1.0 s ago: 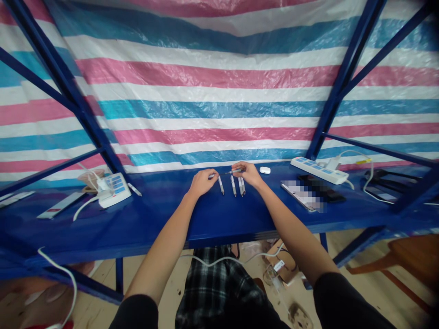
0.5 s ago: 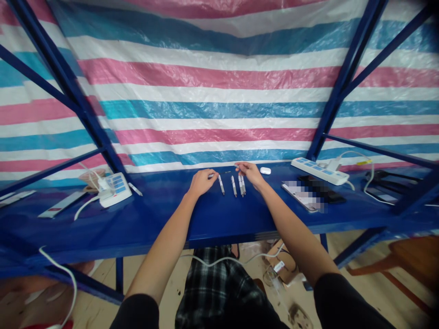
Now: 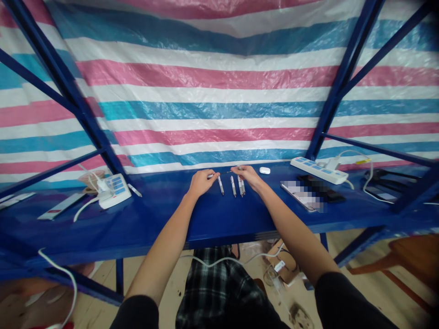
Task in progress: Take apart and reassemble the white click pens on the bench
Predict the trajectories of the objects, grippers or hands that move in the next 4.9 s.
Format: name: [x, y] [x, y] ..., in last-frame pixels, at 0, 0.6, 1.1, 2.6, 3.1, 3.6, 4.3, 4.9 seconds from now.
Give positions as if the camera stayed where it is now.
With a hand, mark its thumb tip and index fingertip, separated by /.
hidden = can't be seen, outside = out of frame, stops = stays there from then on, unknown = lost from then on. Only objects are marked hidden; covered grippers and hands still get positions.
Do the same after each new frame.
white click pen: [212, 175] [212, 176] [213, 175] [215, 176] [218, 177] [223, 178] stops
left hand: [219, 174]/[217, 178] [221, 176]/[217, 179] [215, 177]/[221, 173] [217, 177]/[220, 174] [221, 180]/[223, 175] stops
right hand: [231, 168]/[231, 171] [228, 174]/[229, 175] [232, 172]/[233, 171] [234, 175]/[231, 173] [230, 177]/[227, 175] [228, 179]/[225, 176] [225, 179]/[225, 180] [224, 178]/[225, 180]

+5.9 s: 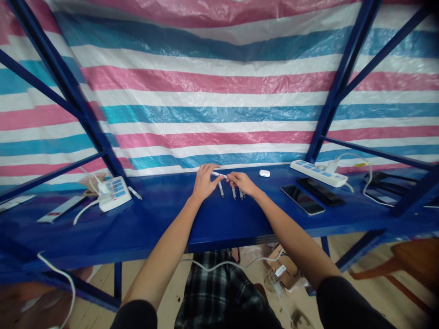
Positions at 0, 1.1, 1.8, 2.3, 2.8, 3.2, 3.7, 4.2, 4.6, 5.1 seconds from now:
white click pen: [222, 176] [231, 177] [230, 190] stops
white click pen: [221, 188] [221, 187] [219, 178] [223, 179] [223, 179] [223, 179] [222, 179] [222, 179] [220, 179] [216, 179]
left hand: [222, 176]/[220, 168] [218, 183]/[225, 178] [216, 180]/[218, 177] [225, 180]/[226, 179] [224, 179]/[225, 180] [223, 179]/[225, 179] [223, 180]/[225, 179] [223, 181]/[225, 180] [222, 180]/[225, 178] [219, 179]/[220, 179]
right hand: [227, 175]/[228, 183] [226, 176]/[228, 162] [230, 169]/[229, 173] [226, 175]/[228, 184] [225, 179]/[227, 177] [226, 180]/[228, 173] [226, 181]/[227, 174] stops

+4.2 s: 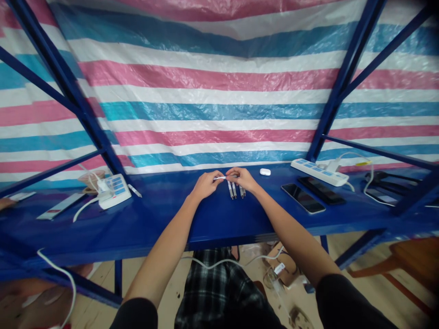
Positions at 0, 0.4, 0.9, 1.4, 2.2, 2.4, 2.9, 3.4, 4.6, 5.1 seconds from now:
white click pen: [222, 177] [220, 177] [216, 177] [212, 178] [214, 177] [214, 176] [214, 176] [219, 179] [215, 178] [220, 179]
left hand: [223, 179]/[225, 178] [222, 178]/[225, 176] [219, 178]/[221, 178] [217, 177]/[218, 178] [221, 177]/[219, 179] [217, 178]/[220, 177] [213, 178]/[220, 176] [223, 182]/[225, 176] [220, 178]/[222, 176] [224, 182]/[225, 178]

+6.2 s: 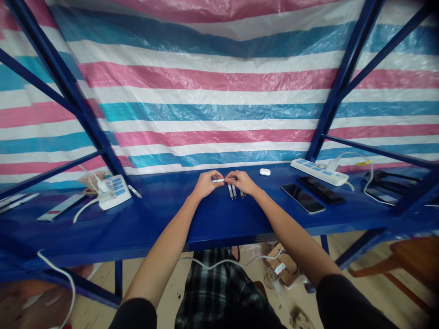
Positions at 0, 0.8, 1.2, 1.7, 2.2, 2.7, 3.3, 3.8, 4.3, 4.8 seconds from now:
white click pen: [222, 180] [222, 181] [223, 180] [223, 180] [223, 181] [223, 180] [230, 174] [230, 175] [227, 181] [226, 187]
left hand: [225, 183]/[222, 180] [225, 183]/[222, 180] [225, 183]/[222, 180] [225, 183]/[222, 181] [225, 184]/[222, 181] [224, 183]/[224, 181] [228, 180]/[235, 178] [212, 174]/[221, 171] [228, 179]/[227, 168] [227, 183]/[228, 183]
right hand: [224, 180]/[225, 182] [224, 181]/[224, 180] [224, 181]/[224, 182] [224, 182]/[223, 182] [224, 183]/[224, 182] [224, 181]/[225, 185] [229, 171]/[227, 161] [229, 170]/[227, 162] [226, 172]/[228, 163] [239, 167]/[237, 167]

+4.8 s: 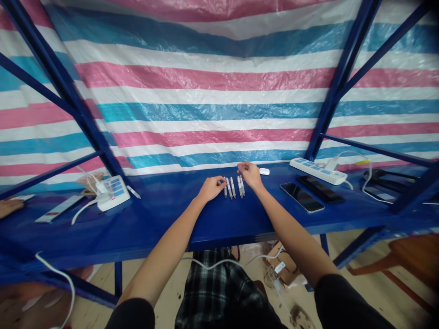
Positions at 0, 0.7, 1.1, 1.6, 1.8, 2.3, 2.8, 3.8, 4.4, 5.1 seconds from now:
white click pen: [243, 186] [240, 186] [239, 186] [239, 186] [239, 186] [239, 186] [239, 186] [239, 186] [242, 183] [232, 175]
left hand: [226, 183]/[228, 182] [229, 187]/[232, 184] [224, 180]/[226, 180] [223, 178]/[222, 183] [217, 172]/[215, 188] [220, 177]/[215, 184] [227, 179]/[228, 181] [231, 183]/[232, 184] [239, 189]/[239, 187] [229, 178]/[232, 173]
right hand: [238, 167]/[237, 167] [239, 178]/[242, 186] [238, 178]/[243, 185] [241, 174]/[243, 181] [241, 173]/[243, 181] [243, 174]/[244, 180] [238, 180]/[244, 184] [236, 183]/[242, 188] [240, 183]/[244, 185] [230, 176]/[230, 178]

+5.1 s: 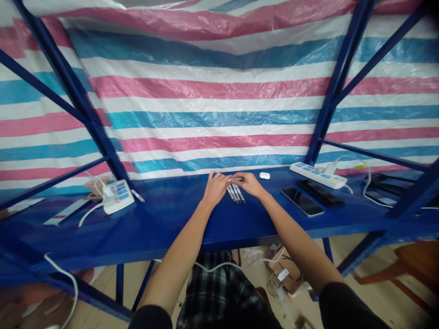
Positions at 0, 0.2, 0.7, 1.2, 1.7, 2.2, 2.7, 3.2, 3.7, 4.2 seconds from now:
white click pen: [233, 179] [232, 182] [231, 183] [231, 181] [230, 182] [230, 182] [225, 183] [222, 182] stops
left hand: [231, 182]/[234, 177] [233, 184]/[233, 182] [232, 184]/[232, 185] [230, 182]/[231, 181] [230, 183]/[231, 182] [230, 184]/[232, 182] [226, 184]/[230, 182] stops
right hand: [231, 180]/[231, 182] [232, 178]/[238, 187] [232, 180]/[235, 188] [232, 182]/[234, 178] [232, 182]/[234, 178] [232, 184]/[233, 178] [234, 181]/[235, 175] [237, 177]/[239, 172] [238, 177]/[238, 172] [240, 174]/[241, 170]

